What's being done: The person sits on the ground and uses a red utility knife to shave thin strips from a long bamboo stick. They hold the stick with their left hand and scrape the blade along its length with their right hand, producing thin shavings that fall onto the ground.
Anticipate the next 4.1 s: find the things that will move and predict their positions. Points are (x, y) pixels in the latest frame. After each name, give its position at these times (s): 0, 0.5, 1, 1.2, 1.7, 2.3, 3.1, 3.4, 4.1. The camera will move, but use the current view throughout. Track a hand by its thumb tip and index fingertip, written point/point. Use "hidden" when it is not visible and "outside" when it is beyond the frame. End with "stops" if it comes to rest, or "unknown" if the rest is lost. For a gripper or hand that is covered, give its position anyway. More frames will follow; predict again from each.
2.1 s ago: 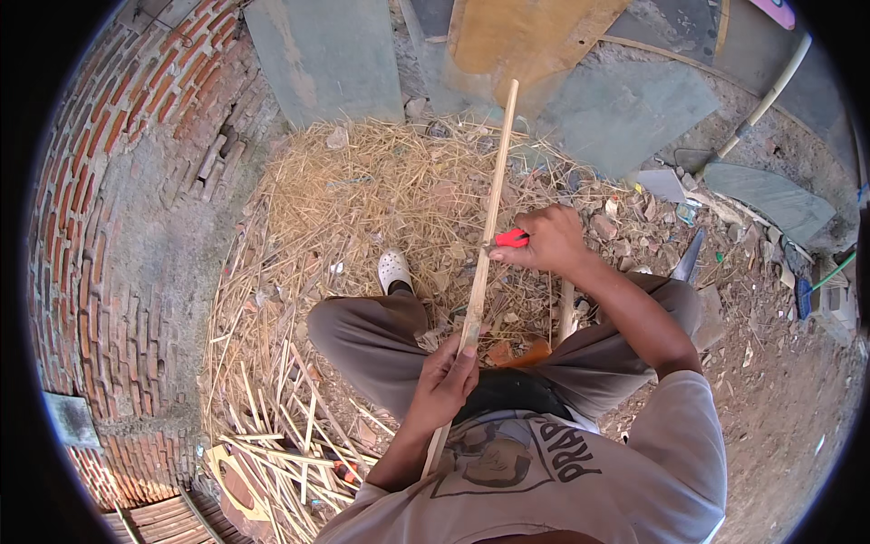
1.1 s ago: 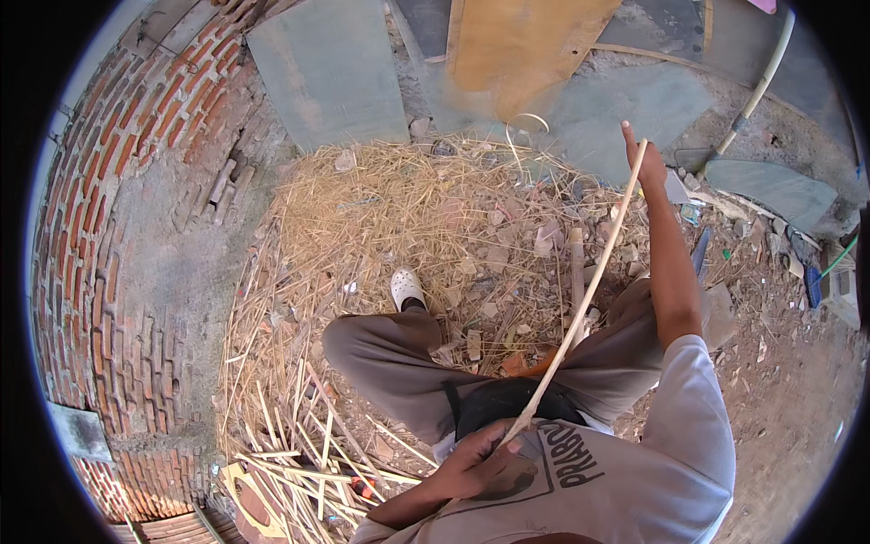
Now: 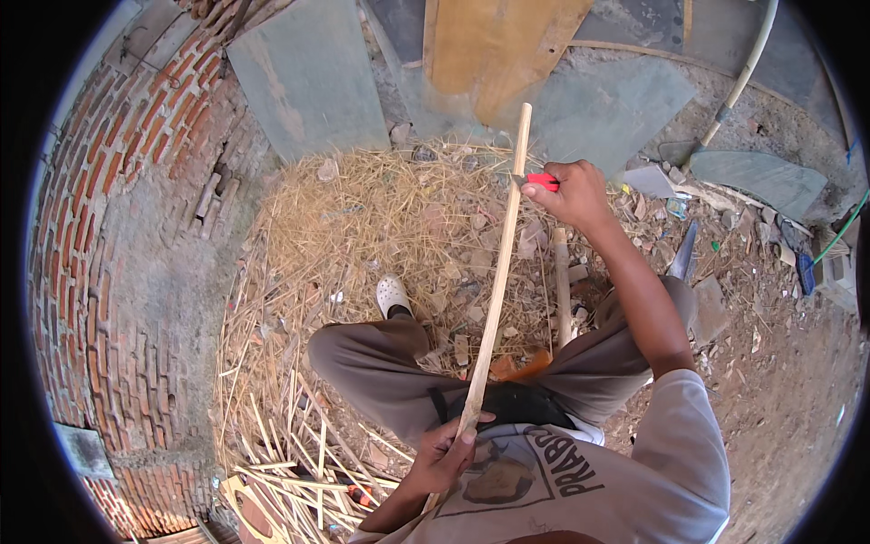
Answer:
long bamboo stick: (496, 299) (496, 296) (474, 309) (468, 283) (459, 268) (474, 275) (472, 314) (462, 285) (482, 300)
red utility knife: (542, 182) (549, 137) (572, 151) (582, 158) (489, 271) (503, 232) (591, 144) (488, 300) (509, 235)
left hand: (470, 430)/(490, 416) (468, 430)/(489, 415) (457, 424)/(473, 412) (452, 394)/(473, 383) (441, 336)/(472, 330) (468, 357)/(477, 347) (462, 409)/(476, 399) (451, 365)/(470, 354) (468, 379)/(477, 386)
right hand: (517, 191)/(550, 191) (524, 142)/(556, 147) (597, 108)/(617, 139) (559, 152)/(589, 177) (472, 297)/(506, 273) (485, 259)/(525, 233) (565, 136)/(588, 167) (475, 322)/(513, 291) (485, 262)/(525, 243)

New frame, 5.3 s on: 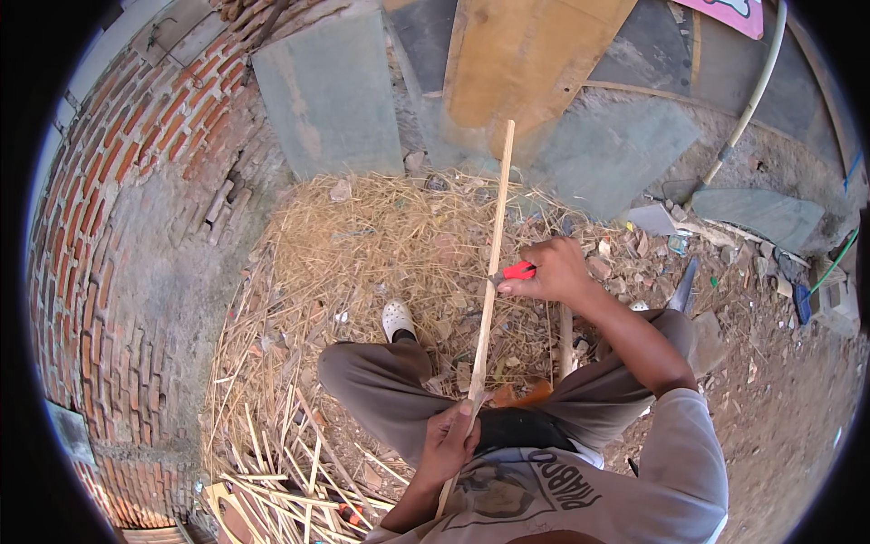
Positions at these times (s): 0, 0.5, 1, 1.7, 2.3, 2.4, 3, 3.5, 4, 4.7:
long bamboo stick: (487, 313) (513, 331) (488, 341) (469, 312) (471, 321) (474, 325) (461, 353) (469, 320) (463, 345) (475, 340)
red utility knife: (519, 272) (560, 194) (588, 182) (490, 321) (498, 301) (504, 278) (581, 191) (497, 303) (490, 319) (505, 280)
left hand: (465, 405)/(489, 399) (482, 417)/(506, 411) (466, 425)/(484, 416) (462, 380)/(459, 362) (467, 389)/(455, 372) (471, 394)/(460, 377) (456, 425)/(460, 412) (462, 394)/(455, 377) (458, 406)/(449, 388) (469, 410)/(458, 391)
right hand: (498, 295)/(533, 273) (539, 197)/(569, 207) (567, 171)/(585, 203) (478, 329)/(514, 305) (483, 318)/(520, 295) (491, 291)/(528, 277) (559, 187)/(581, 216) (478, 333)/(510, 308) (475, 333)/(507, 310) (489, 295)/(521, 276)

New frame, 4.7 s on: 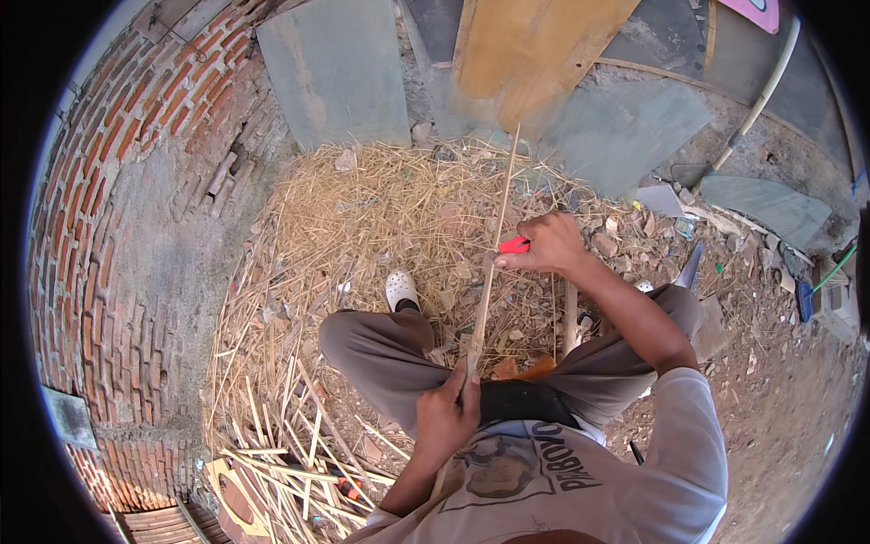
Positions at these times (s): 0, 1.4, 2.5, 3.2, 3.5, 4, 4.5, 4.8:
long bamboo stick: (484, 306) (470, 290) (498, 300) (522, 325) (537, 333) (486, 293) (490, 296) (494, 294)
red utility knife: (515, 246) (504, 287) (528, 241) (589, 156) (566, 193) (514, 272) (523, 264) (522, 259)
left hand: (475, 378)/(465, 358) (461, 361)/(472, 344) (484, 379)/(490, 358) (488, 413)/(500, 393) (491, 422)/(504, 403) (477, 362)/(481, 342) (474, 366)/(487, 353) (473, 368)/(496, 361)
right hand: (498, 261)/(531, 244) (488, 316)/(522, 287) (508, 260)/(543, 243) (569, 152)/(596, 169) (592, 141)/(609, 173) (495, 299)/(533, 279) (505, 282)/(541, 266) (501, 289)/(538, 268)

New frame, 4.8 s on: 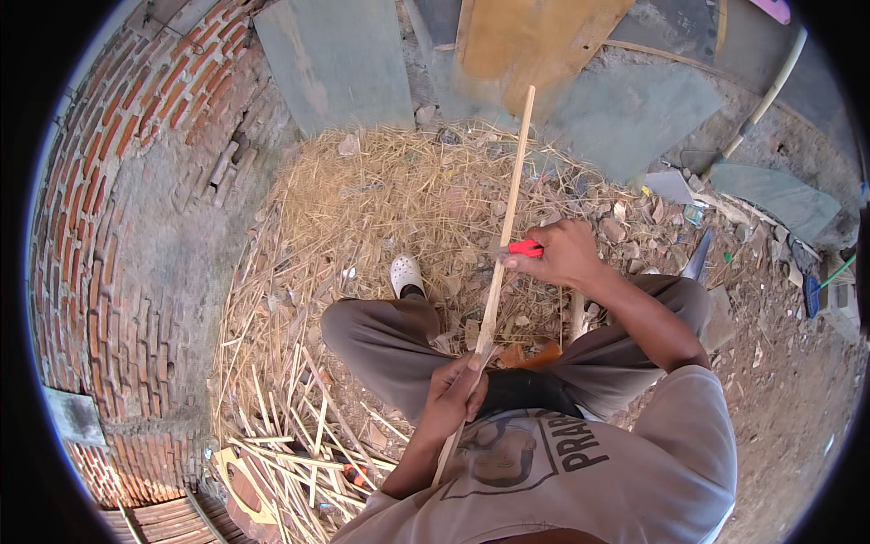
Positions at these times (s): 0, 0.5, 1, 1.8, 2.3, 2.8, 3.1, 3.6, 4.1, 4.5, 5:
long bamboo stick: (496, 286) (505, 284) (484, 288) (548, 314) (490, 279) (492, 282) (483, 280) (484, 283) (499, 282) (516, 294) (511, 312)
red utility knife: (526, 249) (539, 214) (513, 265) (513, 282) (513, 293) (527, 242) (505, 283) (510, 270) (533, 238) (569, 179) (546, 217)
left hand: (474, 362)/(498, 355) (483, 368)/(507, 359) (461, 367)/(492, 362) (494, 412)/(522, 402) (457, 345)/(489, 346) (462, 341)/(485, 354) (458, 340)/(478, 353) (456, 340)/(476, 354) (465, 346)/(487, 366) (469, 378)/(489, 403) (461, 409)/(482, 430)
right hand: (504, 280)/(543, 258) (524, 224)/(556, 211) (500, 268)/(535, 250) (605, 118)/(618, 154) (497, 313)/(534, 281) (501, 271)/(539, 251) (490, 295)/(524, 272) (488, 299)/(522, 274) (510, 261)/(550, 236) (546, 184)/(580, 186) (616, 116)/(625, 155)

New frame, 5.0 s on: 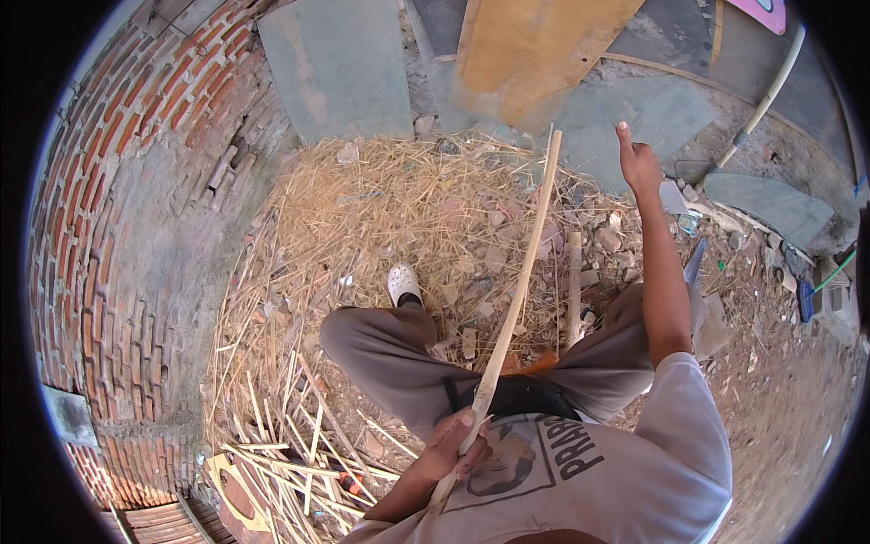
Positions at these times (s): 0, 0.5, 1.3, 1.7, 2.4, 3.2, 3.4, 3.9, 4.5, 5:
long bamboo stick: (513, 318) (489, 284) (506, 289) (551, 318) (489, 277) (493, 292) (489, 287) (514, 302) (490, 309) (484, 282)
red utility knife: (546, 227) (520, 269) (550, 201) (540, 225) (514, 279) (524, 252) (513, 278) (564, 179) (575, 162) (515, 266)
left hand: (464, 414)/(485, 434) (455, 365)/(479, 385) (466, 374)/(488, 393) (488, 424)/(503, 440) (465, 370)/(484, 382) (471, 381)/(484, 394) (471, 379)/(483, 393) (488, 401)/(497, 412) (477, 402)/(484, 413) (480, 371)/(487, 369)
right hand: (613, 128)/(621, 166) (496, 301)/(529, 273) (523, 228)/(552, 210) (616, 114)/(622, 148) (497, 297)/(533, 267) (498, 287)/(531, 265) (495, 291)/(533, 269) (544, 179)/(573, 187) (574, 165)/(589, 192) (496, 294)/(533, 262)

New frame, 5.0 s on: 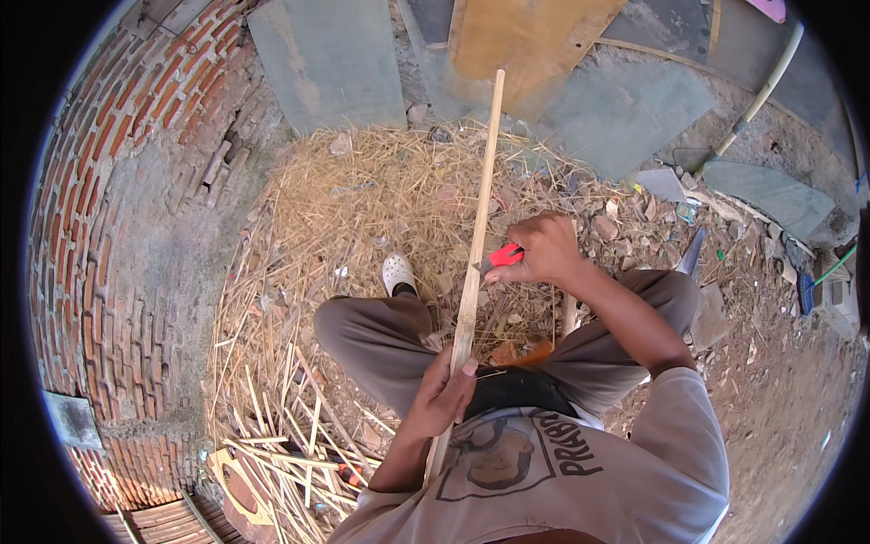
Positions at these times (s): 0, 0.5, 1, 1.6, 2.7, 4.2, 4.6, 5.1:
long bamboo stick: (473, 272) (501, 291) (513, 311) (458, 272) (509, 292) (500, 271) (541, 309) (489, 286)
red utility knife: (506, 256) (549, 182) (579, 148) (501, 282) (558, 169) (528, 241) (616, 151) (518, 233)
left hand: (470, 363)/(477, 361) (490, 392)/(487, 392) (492, 430)/(488, 422) (449, 365)/(467, 363) (484, 384)/(502, 387) (485, 376)/(491, 366) (502, 407)/(502, 381) (479, 379)/(473, 354)
right hand: (487, 284)/(525, 251) (523, 193)/(556, 192) (562, 143)/(585, 161) (485, 301)/(521, 274) (533, 171)/(564, 182) (503, 268)/(547, 243) (582, 146)/(605, 171) (497, 252)/(538, 233)

